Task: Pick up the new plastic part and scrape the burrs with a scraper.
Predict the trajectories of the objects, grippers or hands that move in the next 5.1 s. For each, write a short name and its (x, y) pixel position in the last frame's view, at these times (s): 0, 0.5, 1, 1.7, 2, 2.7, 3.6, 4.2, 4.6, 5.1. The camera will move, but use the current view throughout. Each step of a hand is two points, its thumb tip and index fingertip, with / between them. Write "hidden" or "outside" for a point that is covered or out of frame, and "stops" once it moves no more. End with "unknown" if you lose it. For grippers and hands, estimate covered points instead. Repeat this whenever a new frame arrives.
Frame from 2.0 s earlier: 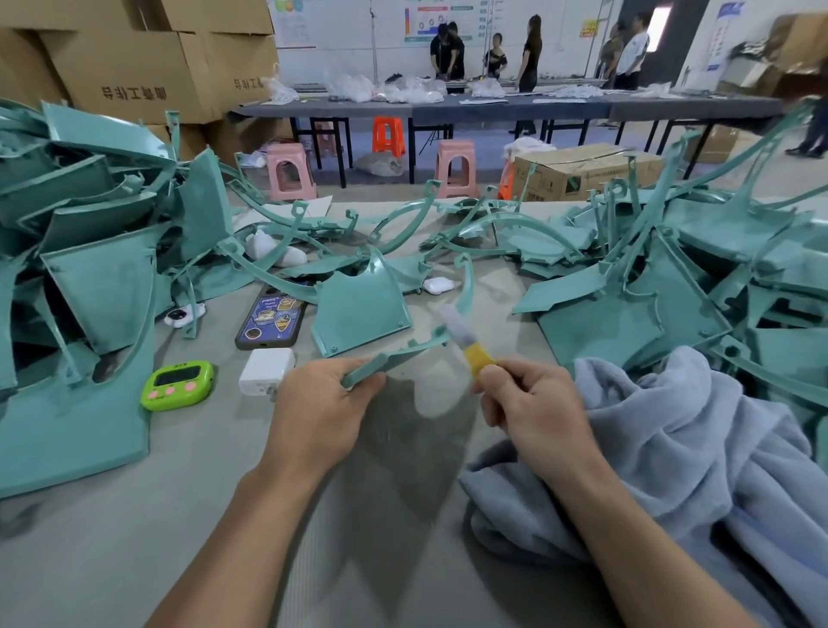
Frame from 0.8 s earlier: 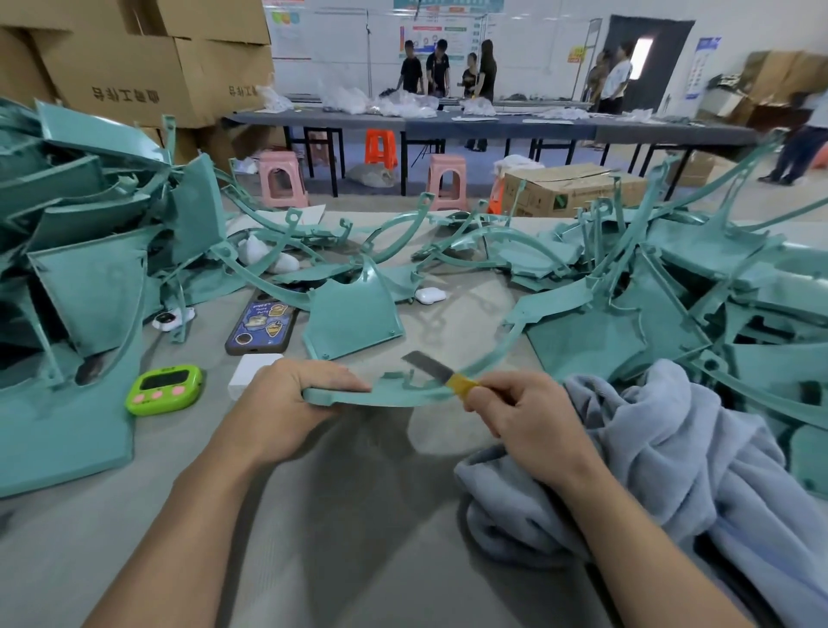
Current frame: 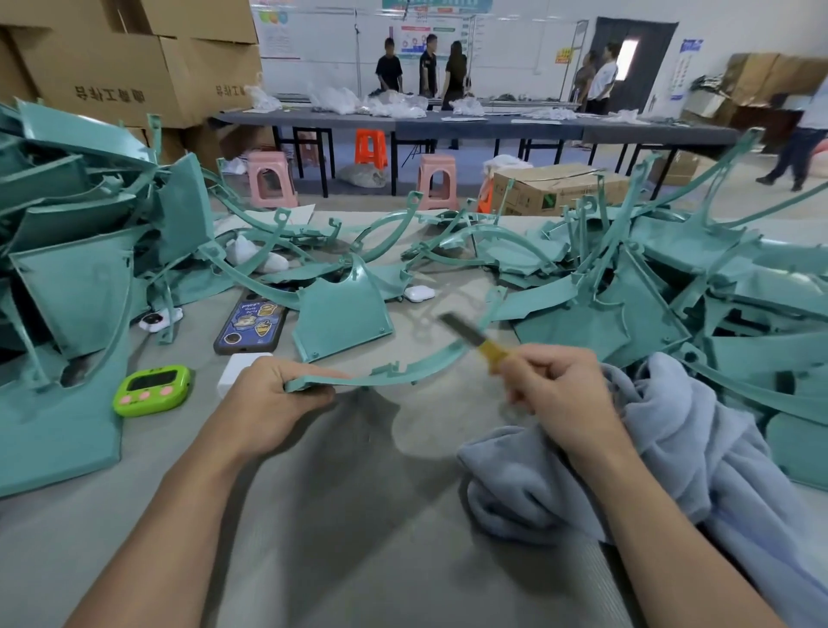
teal plastic part with curved arm: (365, 381) (372, 387) (377, 382) (422, 386) (420, 358) (368, 346) (366, 379) (372, 373) (360, 377) (360, 380)
yellow-handled scraper: (489, 350) (505, 350) (474, 370) (493, 348) (507, 327) (455, 373) (478, 373) (473, 365) (463, 372) (478, 366)
left hand: (331, 396)/(351, 372) (338, 404)/(355, 377) (343, 397)/(363, 379) (380, 392)/(406, 368) (345, 340)/(368, 326) (365, 379)/(363, 338) (349, 397)/(346, 361) (358, 391)/(359, 356) (345, 393)/(344, 355) (348, 399)/(344, 361)
right hand: (495, 360)/(497, 380) (512, 361)/(515, 386) (486, 381)/(495, 403) (492, 363)/(477, 366) (507, 344)/(491, 341) (469, 375)/(477, 409) (495, 370)/(514, 407) (492, 358)/(508, 392) (477, 371)/(506, 409) (494, 362)/(508, 401)

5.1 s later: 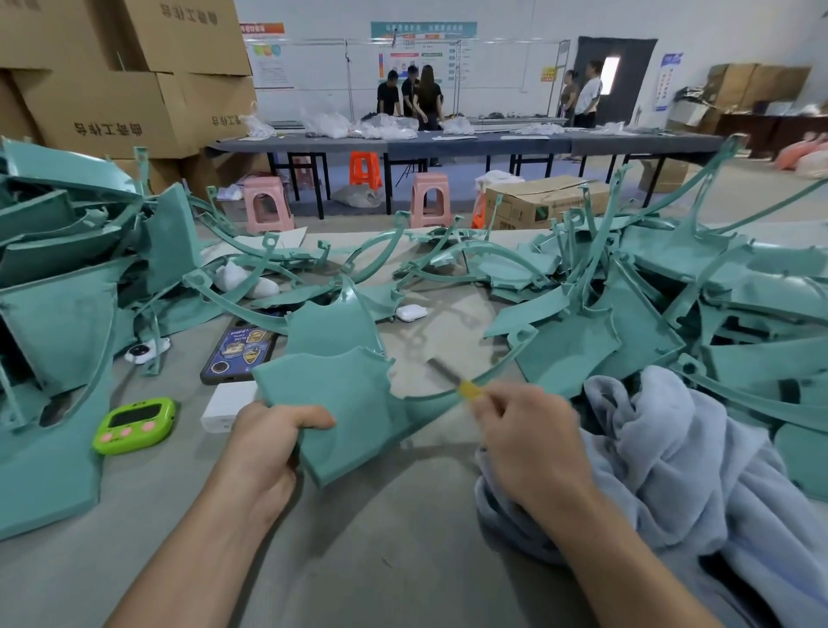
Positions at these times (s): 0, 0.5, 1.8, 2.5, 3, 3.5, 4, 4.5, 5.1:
teal plastic part with curved arm: (347, 408) (358, 416) (360, 409) (368, 384) (371, 379) (366, 384) (331, 344) (364, 363) (373, 368)
yellow-handled scraper: (467, 388) (460, 378) (470, 369) (442, 389) (445, 362) (435, 368) (441, 364) (444, 380) (390, 422)
left hand: (333, 428)/(330, 388) (342, 410)/(333, 386) (346, 399)/(340, 382) (358, 391)/(356, 371) (359, 389)/(356, 377) (370, 397)/(357, 359) (326, 381)/(321, 354) (333, 405)/(350, 354) (325, 421)/(354, 359)
right hand: (483, 384)/(499, 425) (473, 385)/(484, 415) (481, 377)/(479, 405) (446, 410)/(431, 436) (443, 386)/(436, 411) (437, 390)/(459, 425) (444, 390)/(473, 429) (442, 399)/(471, 433) (404, 433)/(435, 452)

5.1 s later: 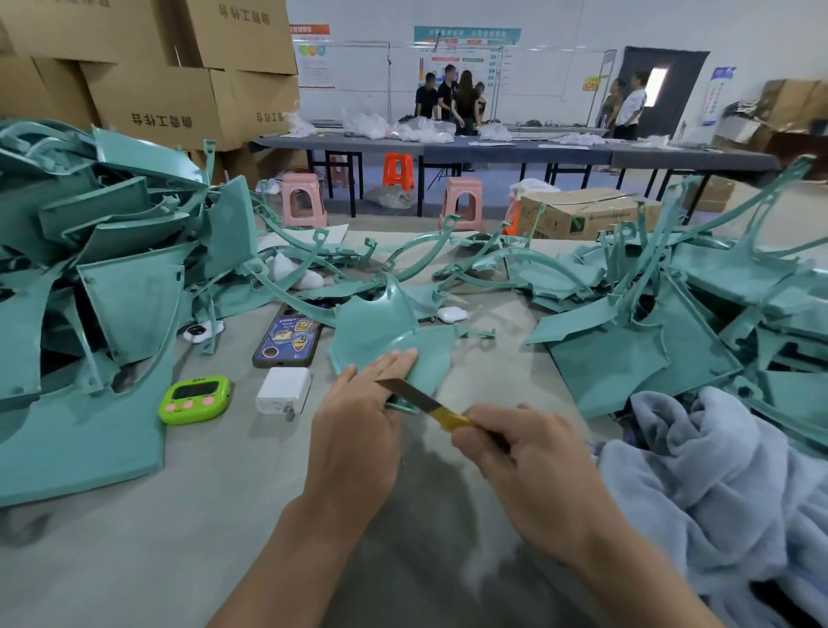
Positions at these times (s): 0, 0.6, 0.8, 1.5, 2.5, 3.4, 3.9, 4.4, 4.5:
teal plastic part with curved arm: (424, 363) (428, 368) (431, 365) (404, 386) (368, 314) (408, 358) (422, 355) (417, 357) (411, 353)
yellow-handled scraper: (444, 416) (466, 400) (523, 364) (474, 393) (568, 350) (500, 358) (470, 373) (508, 396) (522, 380)
left hand: (375, 409)/(407, 353) (372, 415)/(406, 357) (375, 416)/(411, 352) (378, 371)/(381, 360) (366, 346)/(348, 327) (391, 369)/(406, 352) (399, 370)/(416, 353) (386, 372)/(404, 357) (380, 368)/(393, 352)
right hand: (458, 427)/(485, 448) (471, 416)/(495, 448) (518, 384)/(519, 412) (472, 404)/(473, 430) (574, 372)/(569, 398) (496, 377)/(492, 410) (474, 391)/(470, 428) (515, 402)/(522, 444) (526, 393)/(532, 432)

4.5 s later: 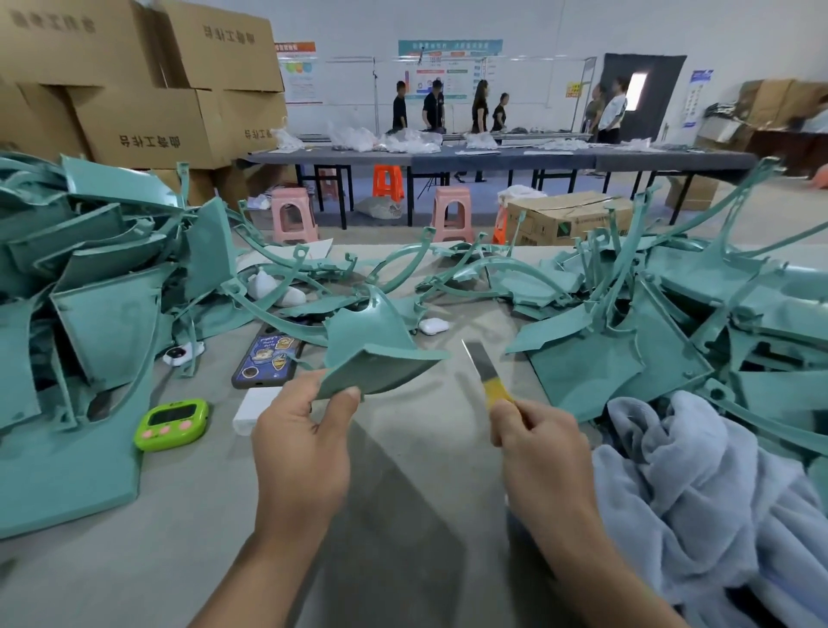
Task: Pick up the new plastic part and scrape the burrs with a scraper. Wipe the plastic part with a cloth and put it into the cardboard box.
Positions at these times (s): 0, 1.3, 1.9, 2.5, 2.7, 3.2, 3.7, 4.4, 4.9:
teal plastic part with curved arm: (382, 369) (438, 392) (401, 400) (369, 405) (397, 362) (381, 359) (352, 402) (372, 409) (373, 416)
yellow-handled scraper: (495, 390) hidden (492, 442) hidden hidden hidden hidden hidden hidden
light blue cloth: (692, 502) (692, 502) (691, 493) (571, 452) (556, 452) (592, 464) (636, 479) (674, 488) (675, 486)
left hand: (351, 385)/(362, 369) (436, 475)/(445, 412) (392, 433)/(398, 399) (365, 373)/(407, 372) (335, 362)/(391, 370) (325, 366)/(383, 378) (284, 362)/(323, 357) (318, 382)/(335, 376) (320, 383)/(328, 380)
right hand: (500, 402)/(507, 442) (464, 416)/(471, 389) (511, 466)/(507, 462) (379, 400)/(375, 348) (366, 426)/(337, 378) (367, 449)/(344, 378) (446, 453)/(403, 382) (539, 410)/(515, 373) (507, 387)/(513, 342)

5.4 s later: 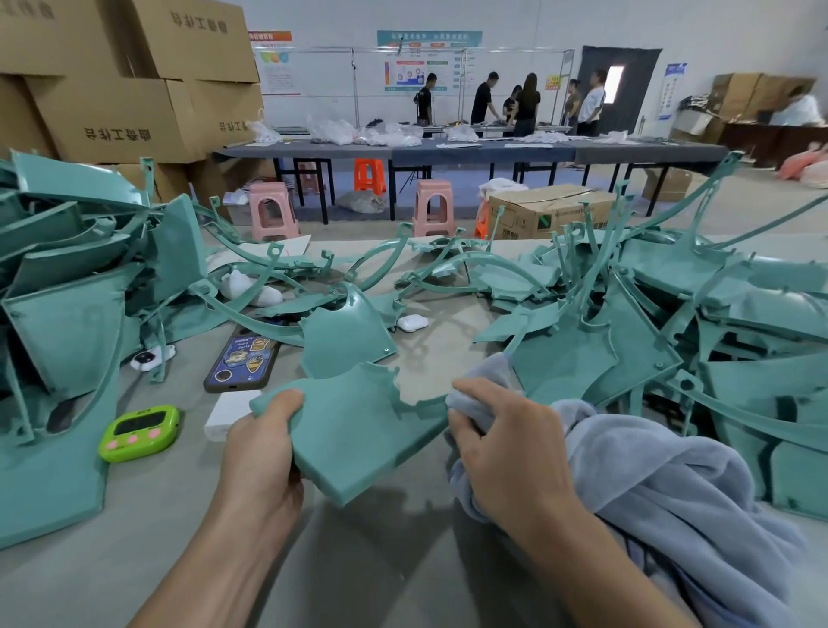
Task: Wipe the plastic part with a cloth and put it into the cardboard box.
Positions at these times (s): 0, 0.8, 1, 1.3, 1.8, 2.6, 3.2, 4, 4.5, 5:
teal plastic part with curved arm: (356, 425) (412, 376) (411, 389) (392, 401) (372, 370) (377, 455) (343, 447) (338, 456) (326, 407) (452, 419)
light blue cloth: (634, 479) (628, 478) (633, 475) (622, 475) (581, 474) (616, 480) (645, 479) (647, 480) (650, 488) (631, 577)
left hand: (303, 391)/(311, 389) (403, 467)/(451, 391) (406, 447)/(361, 330) (367, 417)/(368, 385) (345, 383)/(397, 396) (379, 405)/(389, 407) (310, 401)/(341, 390) (309, 405)/(341, 399) (281, 375)/(298, 371) (457, 456)/(457, 399)
right hand: (452, 407)/(449, 383) (447, 395)/(435, 396) (466, 397)/(459, 376) (474, 404)/(468, 396) (358, 476)/(337, 398) (466, 385)/(447, 360) (532, 383)/(520, 384) (533, 374)/(533, 352) (520, 397)/(535, 322) (469, 400)/(441, 411)

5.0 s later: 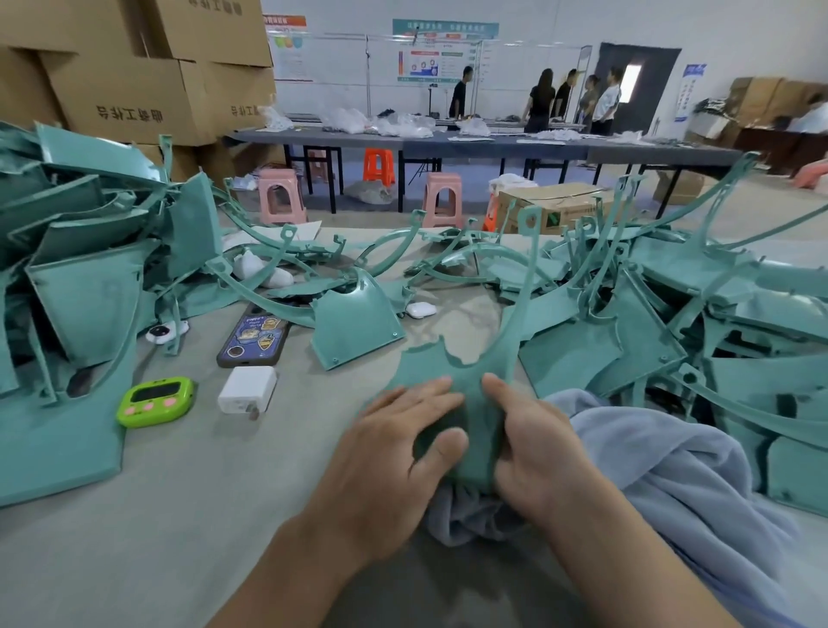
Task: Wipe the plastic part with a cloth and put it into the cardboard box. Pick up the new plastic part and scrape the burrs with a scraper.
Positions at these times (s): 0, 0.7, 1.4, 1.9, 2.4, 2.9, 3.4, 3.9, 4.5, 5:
teal plastic part with curved arm: (459, 401) (442, 414) (779, 559) outside hidden hidden hidden hidden hidden hidden
teal plastic part with curved arm: (354, 322) (354, 322) (354, 322) (354, 322) (354, 322) (354, 322) (354, 322) (354, 322) (287, 318) (239, 314)
left hand: (466, 432)/(467, 379) (377, 372)/(388, 404) (765, 529)/(805, 549) unknown
right hand: (477, 382)/(449, 393) (476, 362)/(460, 380) outside unknown

